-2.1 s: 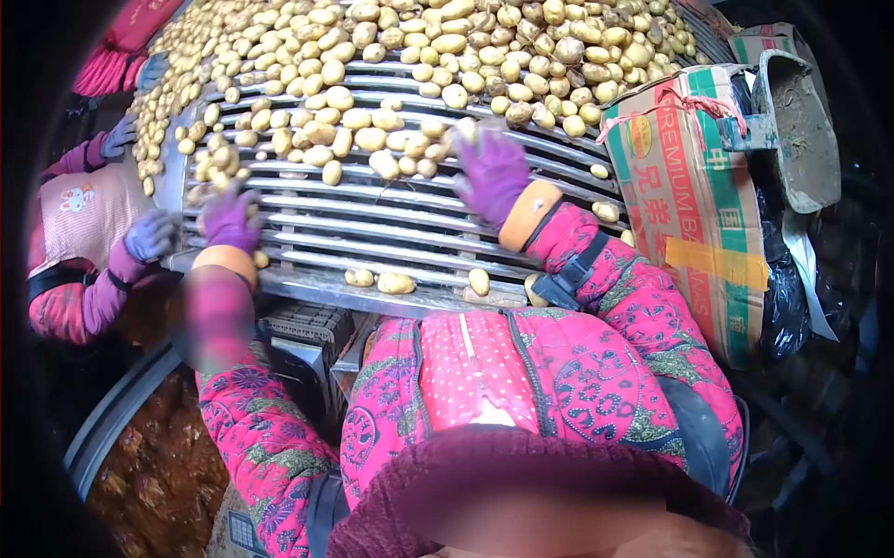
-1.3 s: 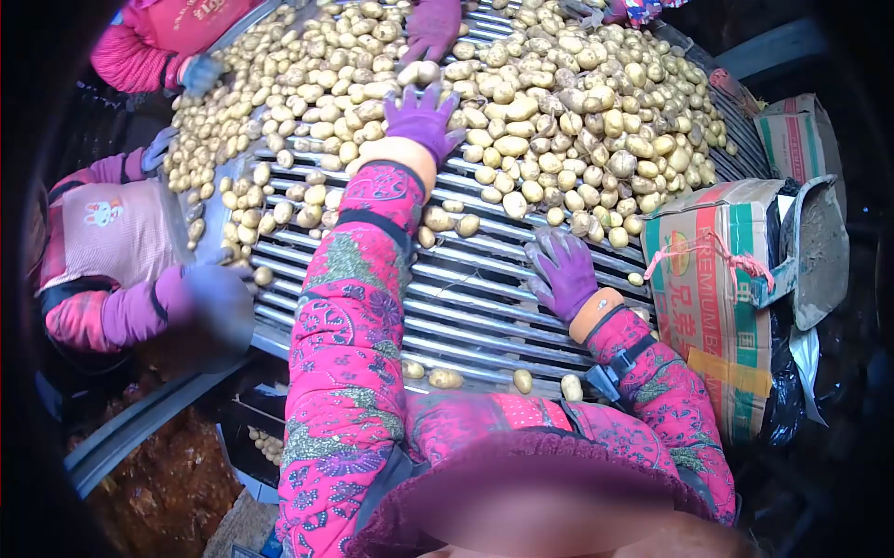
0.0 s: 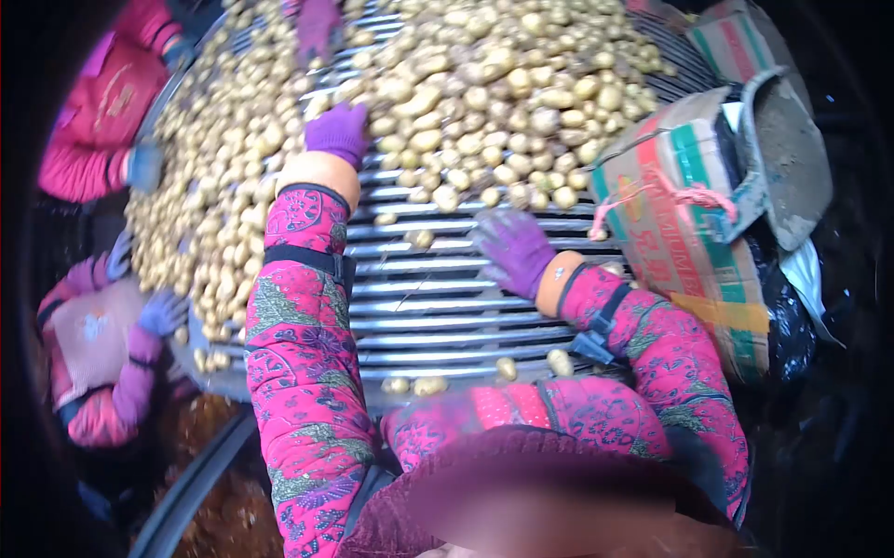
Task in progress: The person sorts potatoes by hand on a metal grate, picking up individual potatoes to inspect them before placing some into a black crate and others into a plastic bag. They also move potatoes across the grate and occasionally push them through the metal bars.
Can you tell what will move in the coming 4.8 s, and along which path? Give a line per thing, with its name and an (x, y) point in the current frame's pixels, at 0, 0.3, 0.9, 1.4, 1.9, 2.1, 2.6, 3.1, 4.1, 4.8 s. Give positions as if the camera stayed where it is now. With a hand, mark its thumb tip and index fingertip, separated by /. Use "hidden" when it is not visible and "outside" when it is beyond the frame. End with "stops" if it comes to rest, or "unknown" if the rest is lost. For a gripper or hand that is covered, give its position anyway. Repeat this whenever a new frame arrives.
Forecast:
oval yellow potato: (320, 105) (311, 103) (366, 306) (377, 489) hidden hidden hidden hidden hidden hidden
left hand: (356, 129)/(353, 117) (354, 122)/(345, 112) (356, 327)/(361, 274) (379, 491)/(373, 473) (345, 440)/(319, 438) (351, 376)/(321, 364) (362, 373)/(334, 353) (361, 371)/(338, 355) (357, 369)/(335, 355) (463, 355)/(470, 336)
right hand: (487, 271)/(473, 236) (487, 270)/(476, 236) (486, 270)/(473, 238) (486, 260)/(469, 235) (448, 275)/(440, 237) (485, 85)/(520, 55) (515, 46)/(519, 26) (440, 227)/(424, 180) (574, 184)/(572, 171) (457, 199)/(441, 170)

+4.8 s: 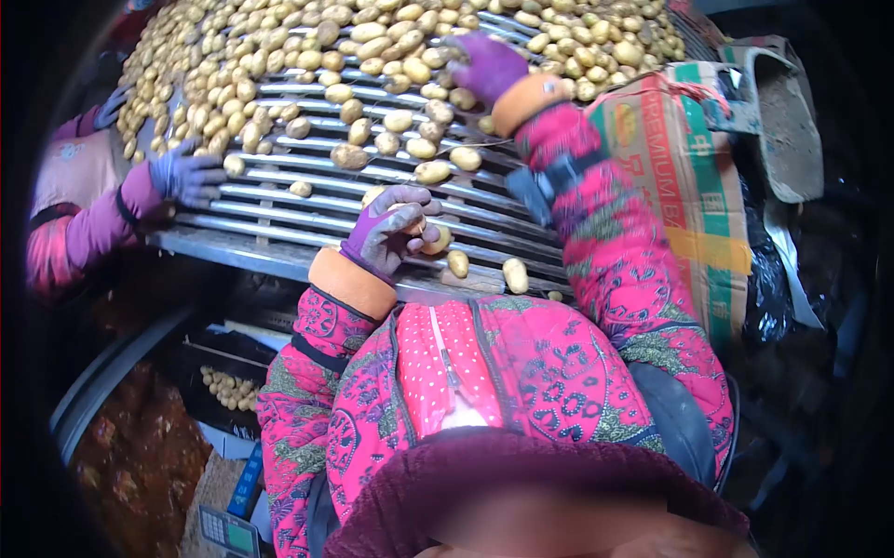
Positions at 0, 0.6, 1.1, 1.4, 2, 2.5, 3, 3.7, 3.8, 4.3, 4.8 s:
small oblong potato: (408, 219) (397, 263) (317, 326) (307, 394) hidden hidden hidden hidden hidden hidden hidden
brownish oval potato: hidden (444, 150) (414, 159) (395, 165) (363, 177) (351, 275) hidden hidden hidden hidden hidden
left hand: (410, 205)/(422, 194) (405, 242)/(404, 188) (300, 304)/(306, 280) (282, 381)/(287, 361) (312, 374)/(307, 368) (291, 263)/(344, 226) (326, 381)/(322, 376) (292, 246)/(265, 218) (289, 246)/(264, 218) (249, 104)/(247, 85) (284, 70)/(285, 55)
right hand: (449, 73)/(443, 46) (450, 147)/(433, 137) (356, 170)/(333, 152) (363, 172)/(340, 159) (373, 189)/(353, 164) (372, 278)/(343, 231) (489, 120)/(508, 82) (395, 35)/outside (355, 54)/(378, 9) (347, 222)/(321, 189) (457, 144)/(452, 114)

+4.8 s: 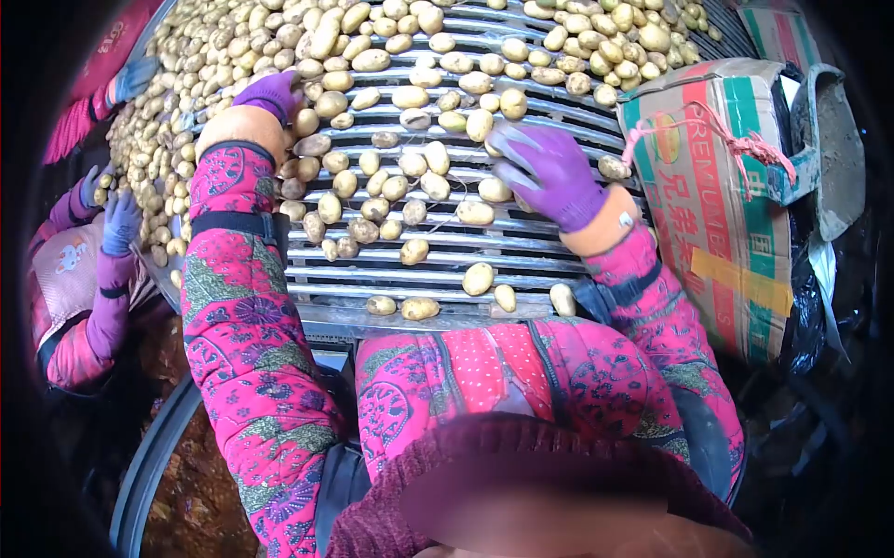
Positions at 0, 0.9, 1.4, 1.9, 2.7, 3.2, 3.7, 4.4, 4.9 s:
small round yellow potato: hidden (279, 228) (413, 303) (393, 337) hidden hidden hidden hidden hidden
small yellow potato: hidden hidden (439, 130) (401, 330) hidden hidden hidden hidden hidden
small blemished potato: hidden hidden hidden hidden hidden hidden (255, 298) (307, 280) (323, 273)
left hand: (294, 96)/(291, 78) (248, 230)/(264, 201) (410, 291)/(411, 239) (347, 309)/(377, 285) (283, 339)/(259, 332) (278, 225)/(254, 214) (244, 317)/(238, 281) (285, 280)/(297, 257) (307, 258)/(300, 223)
right hand: (500, 171)/(492, 140) (452, 117)/(443, 90) (442, 143)/(430, 119) (404, 342)/(365, 314) (521, 181)/(521, 145) (407, 133)/(385, 101) (325, 294)/(287, 273) (329, 43)/(325, 5) (339, 131)/(325, 115)

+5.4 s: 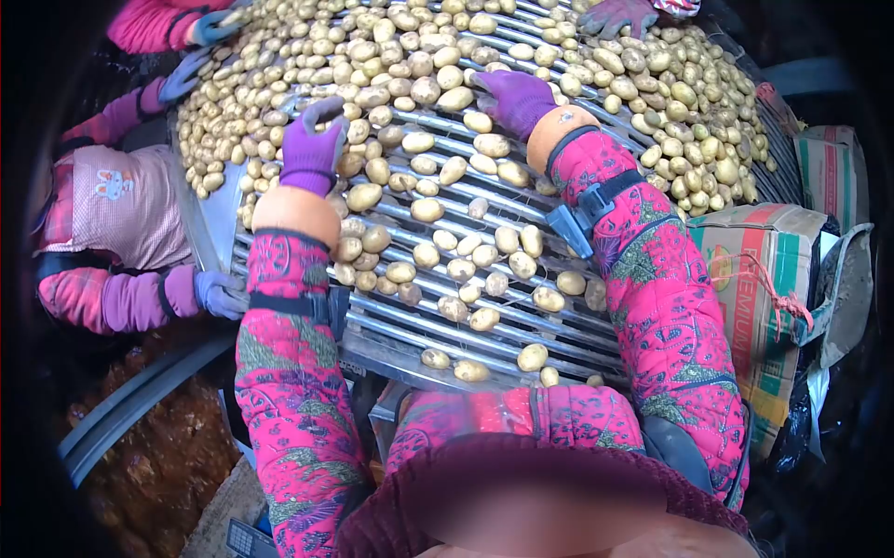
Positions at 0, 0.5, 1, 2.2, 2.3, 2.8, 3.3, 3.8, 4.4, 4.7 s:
small blemished potato: hidden hidden hidden (403, 332) (412, 341) (475, 357) (477, 383) (379, 456) hidden hidden
long pale potato: hidden hidden hidden (402, 293) (404, 301) (456, 330) (454, 361) (356, 446) hidden hidden
long yellow potato: hidden hidden hidden (528, 113) (537, 151) (517, 374) (495, 344) (372, 429) hidden hidden
left hand: (343, 120)/(338, 101) (374, 73)/(376, 50) (374, 88)/(377, 71) (371, 283)/(414, 257) (377, 288)/(424, 264) (506, 348)/(501, 307) (431, 342)/(484, 310) (335, 444)/(358, 417) (359, 421)/(351, 411) (369, 410)/(350, 390)
right hand: (482, 104)/(474, 81) (488, 108)/(473, 71) (481, 106)/(466, 78) (513, 123)/(504, 93) (525, 164)/(511, 128) (511, 389)/(484, 373) (549, 380)/(559, 342) (621, 324)/(636, 287) (577, 403)/(571, 369) (540, 366)/(530, 343)

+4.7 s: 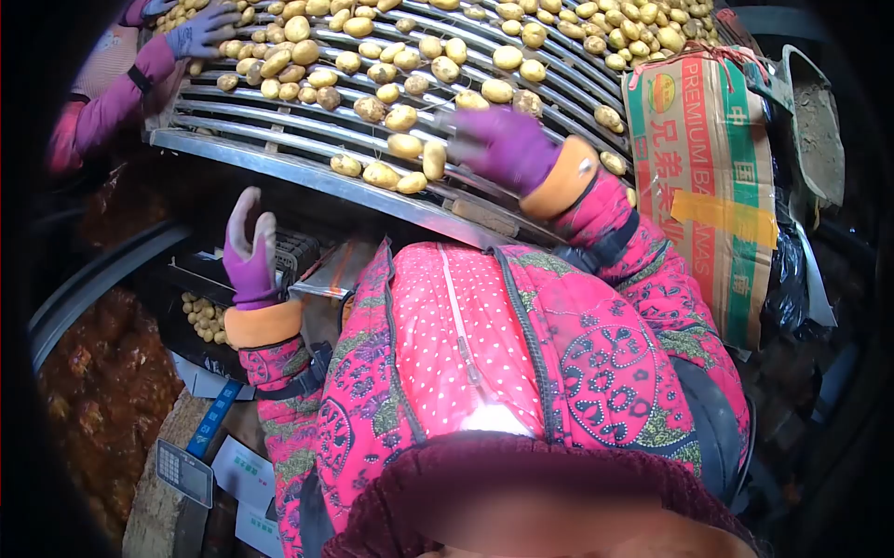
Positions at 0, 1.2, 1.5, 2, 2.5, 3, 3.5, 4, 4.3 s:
pale spotted potato: hidden (438, 112) (449, 133) (295, 282) hidden hidden hidden hidden hidden
large dirt-stained potato: (527, 103) (527, 103) (527, 103) (527, 103) (527, 103) (519, 100) (509, 95) (475, 93) (454, 98)
left hand: (267, 217)/(251, 195) (436, 143)/(433, 93) (451, 140)/(460, 117) (287, 270)/(289, 257) (301, 237)/(283, 216) (417, 167)/(414, 155) (451, 114)/(458, 68) (481, 107)/(487, 74) (453, 80)/(476, 84)
right hand: (459, 147)/(446, 118) (437, 139)/(439, 85) (444, 163)/(449, 116) (579, 176)/(593, 150) (580, 205)/(608, 171) (527, 119)/(526, 90) (535, 78)/(496, 89) (589, 169)/(616, 138) (536, 159)/(554, 113)

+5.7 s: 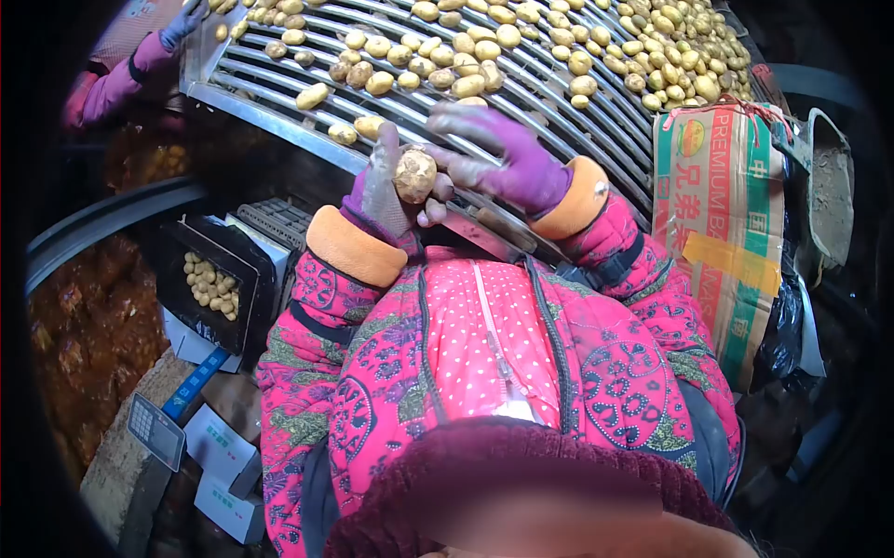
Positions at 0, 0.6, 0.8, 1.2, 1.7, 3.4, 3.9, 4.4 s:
large dirt-stained potato: (415, 176) (450, 193) (453, 189) (428, 145) (436, 154) hidden hidden hidden
left hand: (376, 123)/(451, 165) (419, 120)/(476, 148) (414, 125)/(477, 157) (387, 104)/(461, 111) (424, 128)/(456, 125) (303, 342)/(306, 346) (274, 146)/(266, 114) (339, 44)/(357, 29)
right hand: (457, 173)/(439, 122) (436, 164)/(427, 157) (457, 133)/(456, 131) (499, 152)/(499, 103) (452, 178)/(445, 122) (499, 164)/(496, 124) (463, 103)/(470, 70) (544, 86)/(581, 58)

